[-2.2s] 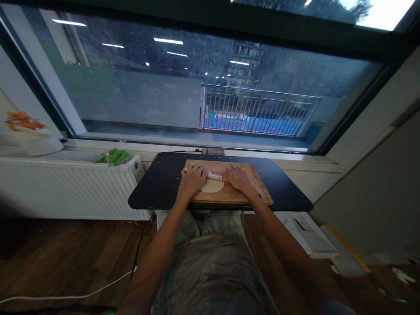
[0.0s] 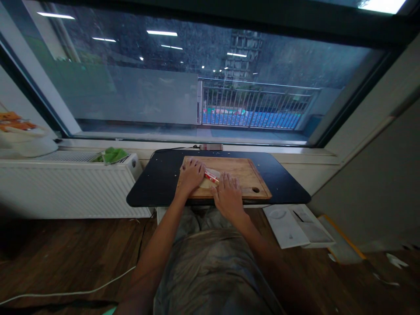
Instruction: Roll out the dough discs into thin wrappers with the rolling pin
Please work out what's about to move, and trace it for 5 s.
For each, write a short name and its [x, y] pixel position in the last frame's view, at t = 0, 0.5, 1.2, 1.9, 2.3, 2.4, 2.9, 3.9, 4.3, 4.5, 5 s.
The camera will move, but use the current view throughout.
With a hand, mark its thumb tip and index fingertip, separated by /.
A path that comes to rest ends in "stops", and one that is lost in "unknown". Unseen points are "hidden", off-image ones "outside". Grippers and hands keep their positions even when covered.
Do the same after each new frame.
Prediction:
left hand: [203, 166]/[204, 167] [203, 167]/[204, 168] [194, 163]/[195, 168] [192, 165]/[193, 164] [190, 169]/[190, 171] [189, 172]/[190, 173] [187, 172]/[190, 171] [188, 176]/[188, 173] [191, 179]/[190, 175] [190, 172]/[189, 169] [190, 170]/[192, 166]
right hand: [212, 186]/[219, 173] [221, 175]/[220, 170] unknown

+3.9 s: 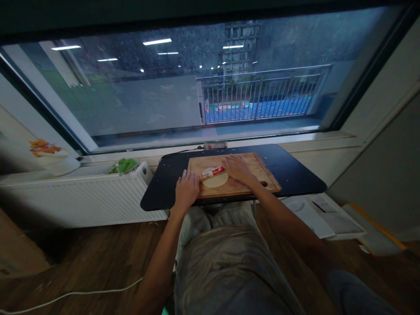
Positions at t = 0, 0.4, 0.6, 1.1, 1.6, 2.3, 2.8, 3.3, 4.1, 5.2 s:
wooden rolling pin with red and white label: [211, 172] [213, 176] [214, 177] [213, 179] [214, 184] [215, 189] [214, 186] [214, 178] [213, 169] [212, 165]
left hand: [196, 177]/[195, 175] [198, 180]/[197, 176] [197, 173]/[196, 170] [197, 171]/[199, 167] [196, 181]/[198, 176] [196, 185]/[198, 180] [196, 182]/[197, 177] [198, 169]/[199, 167] [196, 161]/[196, 164] [197, 159]/[195, 154]
right hand: [223, 163]/[222, 162] [224, 165]/[222, 166] [226, 171]/[225, 170] [226, 176]/[226, 171] [229, 180]/[226, 173] [231, 188]/[227, 179] [228, 182]/[226, 174] [224, 167]/[225, 168] [221, 158]/[223, 154] [222, 164]/[219, 159]

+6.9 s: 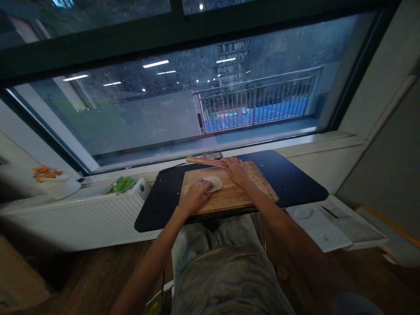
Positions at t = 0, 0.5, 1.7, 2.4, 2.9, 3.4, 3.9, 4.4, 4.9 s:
flat round dough disc: [211, 184] [210, 187] [216, 196] stops
left hand: [213, 192]/[213, 190] [212, 179]/[209, 177] [217, 184]/[218, 183] [216, 184]/[217, 184] [216, 183]/[217, 186] [216, 183]/[218, 185] [216, 183]/[221, 184] stops

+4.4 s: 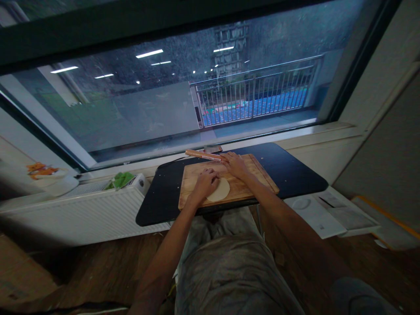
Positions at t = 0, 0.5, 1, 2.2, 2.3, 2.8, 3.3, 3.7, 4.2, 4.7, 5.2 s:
wooden rolling pin with red and white label: [212, 157] [213, 156] [212, 157] [213, 157] [212, 157] [214, 158] [214, 158] [214, 158] [213, 163] [216, 179] [215, 174]
left hand: [215, 179]/[220, 179] [214, 180]/[219, 179] [215, 180]/[219, 182] [218, 178]/[219, 179] [218, 178]/[219, 179] [218, 178]/[219, 180] [218, 177]/[219, 179] [216, 177]/[215, 179] [197, 159]/[197, 159] [202, 174]/[203, 173] [202, 168]/[200, 161]
right hand: [222, 160]/[219, 156] [222, 160]/[219, 156] [223, 160]/[219, 156] [224, 160]/[221, 157] [223, 161]/[220, 157] [223, 160]/[220, 156] [223, 160]/[220, 156] [223, 160]/[220, 157] [227, 164]/[221, 159] [227, 173]/[226, 170] [226, 165]/[224, 166]

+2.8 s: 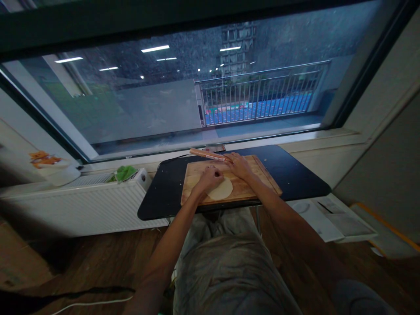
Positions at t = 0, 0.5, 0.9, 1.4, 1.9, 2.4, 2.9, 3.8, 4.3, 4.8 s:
wooden rolling pin with red and white label: [217, 157] [217, 157] [217, 157] [217, 161] [219, 178] [217, 173] [217, 177] [218, 175] stops
left hand: [220, 177]/[221, 179] [220, 176]/[221, 178] [218, 175]/[217, 178] [200, 157]/[201, 157] [205, 172]/[205, 171] [204, 166]/[202, 159] [203, 176]/[205, 174] [203, 172]/[204, 167] [203, 172]/[203, 164] [204, 169]/[204, 168]
right hand: [226, 159]/[223, 155] [226, 160]/[223, 156] [226, 160]/[223, 156] [230, 163]/[224, 158] [230, 173]/[228, 169] [228, 164]/[227, 165] [230, 170]/[230, 172] [231, 169]/[231, 170] [229, 169]/[230, 169] [228, 170]/[225, 168]

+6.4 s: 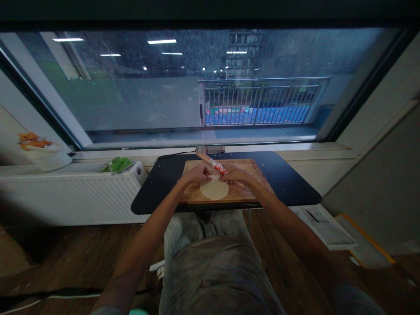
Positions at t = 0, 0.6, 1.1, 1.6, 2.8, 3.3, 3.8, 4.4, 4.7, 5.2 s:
wooden rolling pin with red and white label: [220, 169] [221, 168] [218, 167] [220, 165] hidden [218, 167] [216, 167] [216, 166] [218, 150] [221, 166]
flat round dough disc: [214, 188] [214, 188] [213, 190] [214, 185] [214, 187] [213, 186] [212, 187] [212, 186] [213, 170] [210, 181]
left hand: [210, 180]/[208, 176] [211, 178]/[210, 177] [211, 181]/[211, 181] [210, 177]/[213, 179] [215, 185]/[215, 181] [209, 178]/[212, 177] [208, 179]/[208, 177] [211, 176]/[210, 176] [212, 163]/[212, 164] [213, 177]/[216, 173]

